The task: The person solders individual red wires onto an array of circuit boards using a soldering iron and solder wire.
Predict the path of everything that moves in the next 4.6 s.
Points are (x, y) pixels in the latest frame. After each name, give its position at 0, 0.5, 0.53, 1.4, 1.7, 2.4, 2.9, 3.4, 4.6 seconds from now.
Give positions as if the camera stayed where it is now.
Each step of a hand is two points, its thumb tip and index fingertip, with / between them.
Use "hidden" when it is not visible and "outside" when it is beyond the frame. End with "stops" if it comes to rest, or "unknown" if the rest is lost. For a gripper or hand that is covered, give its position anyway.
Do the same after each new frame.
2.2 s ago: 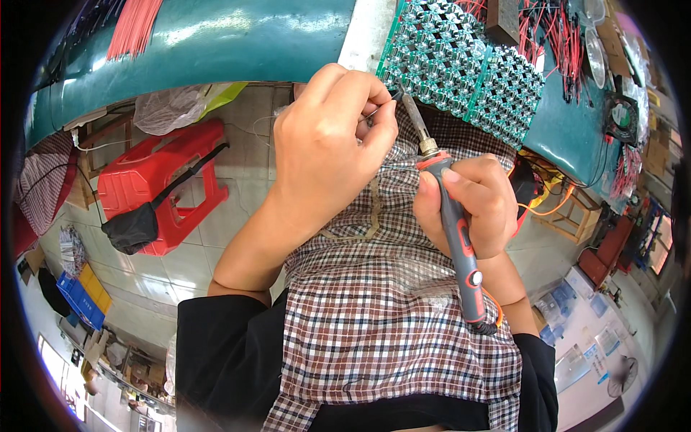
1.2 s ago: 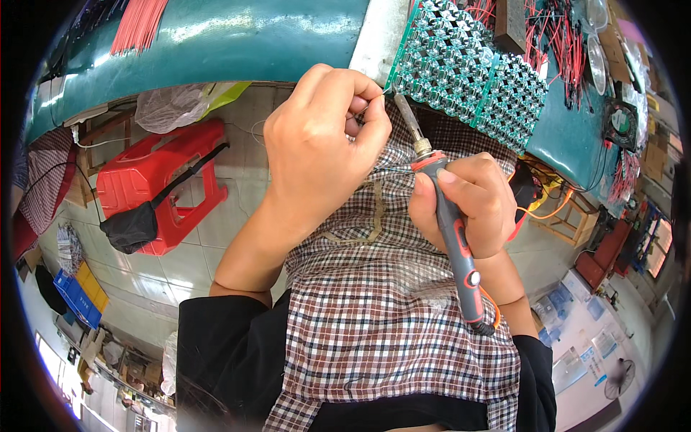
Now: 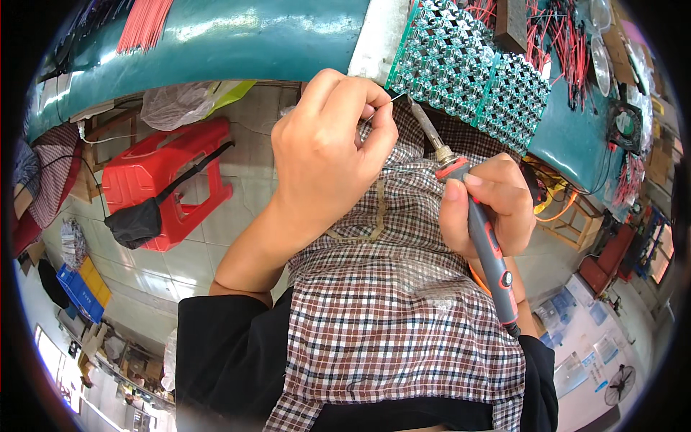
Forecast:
grey and red soldering iron: (474, 207) (473, 204) (473, 204) (481, 200) (488, 196) (507, 178) (504, 171) (512, 171) (518, 152)
thin silver solder wire: (394, 99) (393, 99) (393, 100) (393, 103) (392, 102) (395, 89) (398, 87) (403, 86) (405, 66)
left hand: (382, 112)/(378, 108) (381, 115)/(377, 111) (381, 115)/(376, 111) (380, 117)/(379, 113) (382, 116)/(377, 112) (374, 96)/(376, 90) (377, 96)/(379, 88) (384, 93)/(383, 86) (386, 75)/(384, 67)
right hand: (437, 177)/(472, 182) (433, 175)/(472, 179) (432, 175)/(472, 179) (445, 174)/(478, 176) (448, 166)/(481, 168) (467, 151)/(503, 151) (463, 146)/(500, 146) (473, 146)/(508, 148) (479, 128)/(515, 129)

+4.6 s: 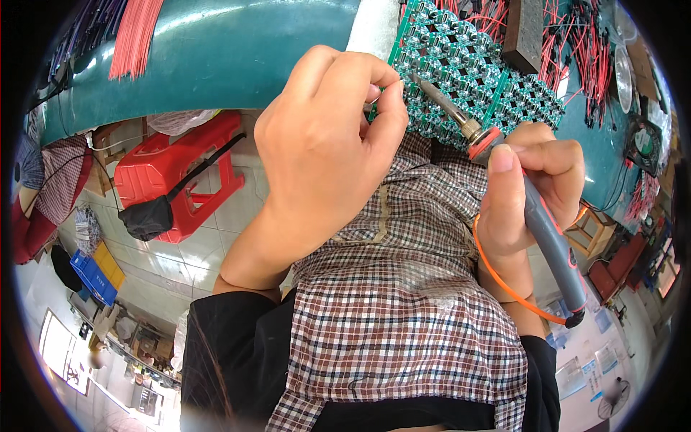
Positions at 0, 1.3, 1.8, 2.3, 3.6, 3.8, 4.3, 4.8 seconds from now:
grey and red soldering iron: (519, 184) (524, 180) (538, 174) (530, 161) (544, 152) (547, 150) (561, 159) (551, 152)
thin silver solder wire: (405, 80) (413, 83) (406, 62) (413, 59) (419, 62) (420, 62) (410, 48) (414, 50)
left hand: (384, 89)/(381, 82) (390, 90)/(397, 78) (385, 70)/(391, 60) (391, 67)/(397, 55) (397, 70)/(398, 59) (400, 70)/(401, 59) (387, 58)/(388, 48) (388, 59)/(389, 51)
right hand: (480, 154)/(520, 157) (485, 149)/(523, 153) (503, 144)/(540, 151) (490, 128)/(528, 135) (516, 107)/(538, 132) (515, 102)/(540, 129) (530, 114)/(558, 131) (521, 108)/(544, 129)

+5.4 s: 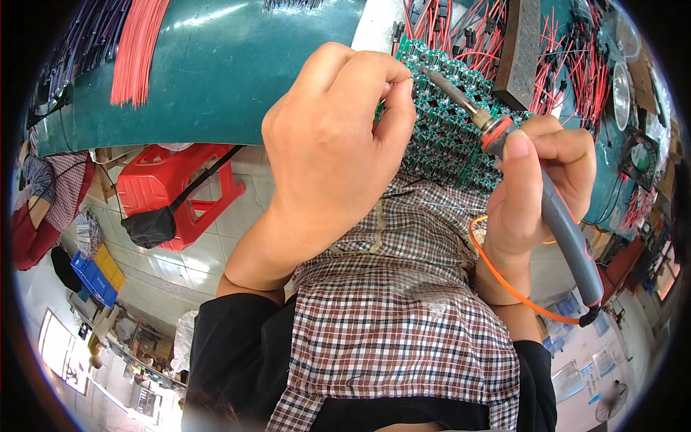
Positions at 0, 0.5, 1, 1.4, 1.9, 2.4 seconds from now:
grey and red soldering iron: (534, 171) (539, 167) (548, 160) (546, 185) (540, 178) (546, 184)
thin silver solder wire: (415, 77) (420, 73) (422, 72) (432, 85) (433, 83) (439, 83)
left hand: (392, 85)/(394, 77) (395, 81)/(399, 72) (396, 80)/(399, 71) (409, 90)/(411, 85) (409, 90)/(412, 85) (414, 89)/(421, 83)
right hand: (502, 136)/(535, 149) (508, 127)/(536, 142) (518, 115)/(538, 134) (524, 148)/(548, 165) (510, 143)/(540, 155) (519, 151)/(547, 162)

